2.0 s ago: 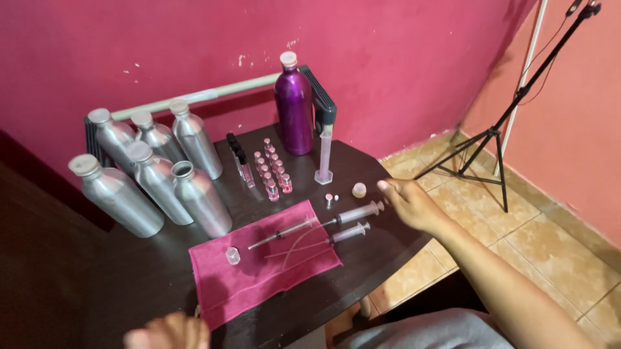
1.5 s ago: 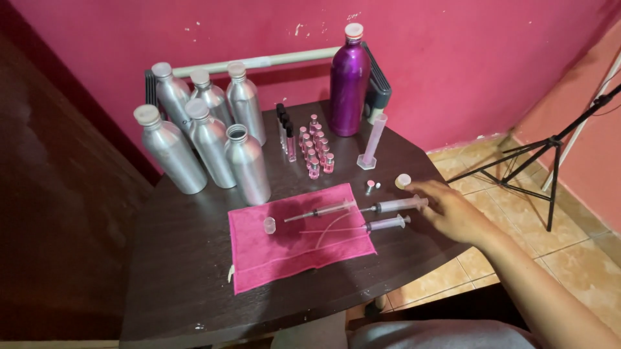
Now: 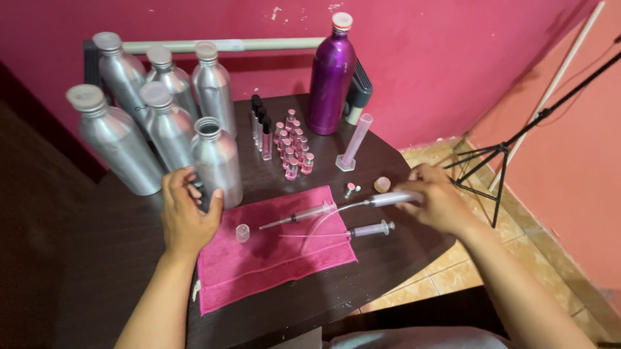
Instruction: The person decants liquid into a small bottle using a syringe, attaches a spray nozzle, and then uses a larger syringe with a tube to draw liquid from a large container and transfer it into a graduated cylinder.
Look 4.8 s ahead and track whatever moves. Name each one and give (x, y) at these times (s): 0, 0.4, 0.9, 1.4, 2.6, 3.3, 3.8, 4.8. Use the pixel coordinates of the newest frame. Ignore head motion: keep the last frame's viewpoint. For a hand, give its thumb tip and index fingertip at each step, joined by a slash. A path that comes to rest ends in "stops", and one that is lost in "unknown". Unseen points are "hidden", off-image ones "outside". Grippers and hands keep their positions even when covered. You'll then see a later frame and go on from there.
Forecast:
large syringe with tube: (395, 199) (454, 126) (348, 94) (233, 49) (196, 93) (200, 91) stops
uncapped aluminium bottle: (217, 166) (221, 165) (225, 166) (223, 165) (232, 181) (238, 182) (238, 180) (242, 177)
left hand: (217, 192)/(189, 170) (219, 193)/(191, 167) (217, 190)/(191, 167) (218, 188)/(186, 162) (234, 207)/(191, 169) (240, 209)/(201, 170) stops
right hand: (401, 208)/(396, 190) (465, 142)/(474, 128) (361, 109)/(364, 90) (241, 28)/(238, 3) (209, 69)/(188, 101) (211, 62)/(190, 94) (209, 57)/(186, 81) (224, 37)/(192, 93)

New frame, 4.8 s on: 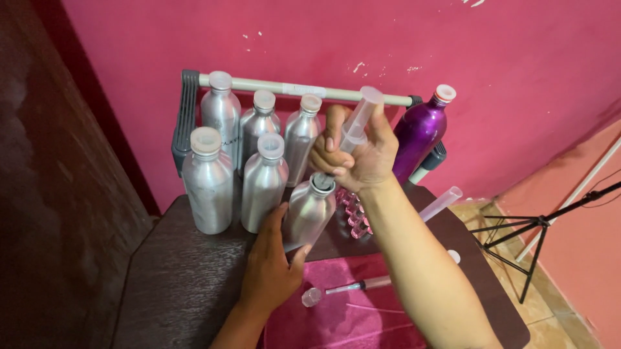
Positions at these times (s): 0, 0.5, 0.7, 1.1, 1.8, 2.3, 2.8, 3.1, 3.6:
large syringe with tube: (346, 143) (340, 151) (339, 148) (338, 148) (365, 144) (540, 105) outside outside (616, 205)
uncapped aluminium bottle: (308, 213) (308, 216) (307, 215) (306, 215) (308, 221) (290, 221) (284, 212) (278, 196) (278, 189)
left hand: (306, 247)/(284, 206) (305, 250)/(285, 210) (304, 249)/(284, 209) (303, 249)/(284, 209) (309, 252)/(283, 208) (295, 252)/(266, 210) (291, 242)/(260, 199) (285, 225)/(256, 183) (284, 219)/(251, 184)
right hand: (378, 105)/(334, 147) (382, 100)/(328, 156) (384, 99)/(325, 153) (387, 98)/(326, 151) (446, 80)/(349, 145) outside/(580, 79) outside outside outside

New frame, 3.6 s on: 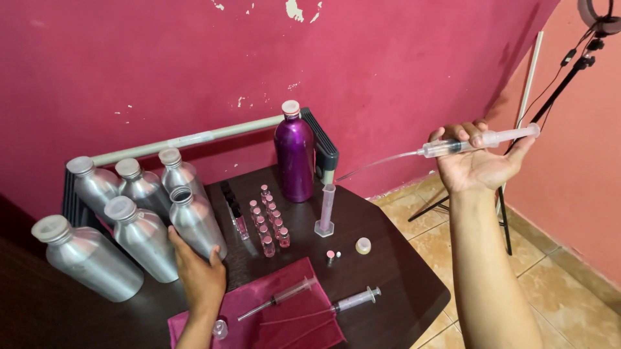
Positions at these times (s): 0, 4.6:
large syringe with tube: (464, 144) (461, 117)
uncapped aluminium bottle: (198, 225) (215, 215)
left hand: (214, 249)/(168, 229) (55, 331)/(53, 348)
right hand: (536, 139)/(487, 135) (519, 117)/(490, 112)

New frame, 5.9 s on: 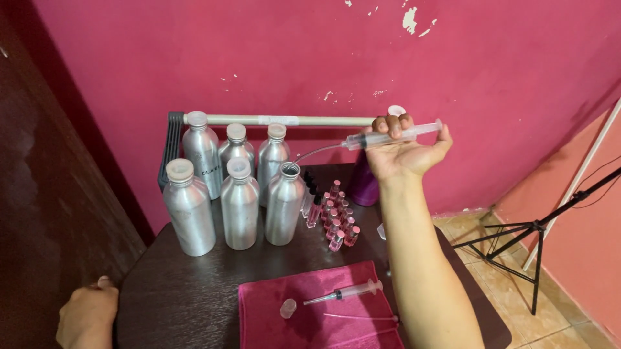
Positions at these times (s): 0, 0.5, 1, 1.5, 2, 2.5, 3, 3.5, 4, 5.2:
large syringe with tube: (383, 138) (384, 142) (407, 130) (462, 172) (435, 261) (415, 285) (409, 290) (435, 265) stops
plastic graduated cylinder: (382, 230) (382, 230) (382, 230) (382, 230) (382, 230) (382, 230) (382, 230) (382, 230) (388, 221) outside
small clear glass bottle: (288, 308) (288, 308) (288, 308) (288, 308) (288, 308) (288, 308) (288, 308) (288, 308) (288, 308) (314, 331)
left hand: (103, 278)/(104, 295) (101, 280)/(100, 296) (99, 279)/(94, 299) (99, 276)/(95, 291) (102, 271)/(99, 282) (91, 264)/(94, 288) (97, 258)/(97, 274) (182, 278)/(191, 270) (277, 327)/(278, 291) (315, 338)/(323, 315)
right hand: (443, 125)/(411, 131) (428, 131)/(410, 136) (462, 129)/(437, 122) (481, 165)/(483, 160) (446, 258)/(450, 260) (419, 287)/(435, 277) (417, 294)/(419, 292) (424, 249)/(423, 247) (379, 226)/(382, 217) (399, 328)/(397, 302)

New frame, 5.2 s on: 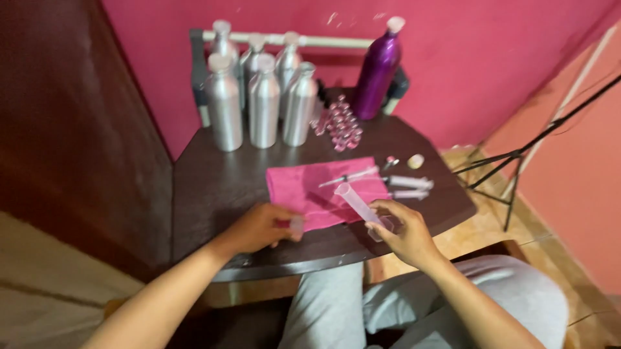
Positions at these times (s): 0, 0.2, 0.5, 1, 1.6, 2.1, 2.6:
plastic graduated cylinder: (361, 207) (353, 225) (340, 224) (343, 223) (337, 224) stops
right hand: (369, 227)/(368, 206) (361, 238)/(359, 221) (353, 235)/(353, 222) (357, 233)/(356, 220) (358, 232)/(353, 219) (364, 230)/(353, 216) (365, 230)/(351, 217)

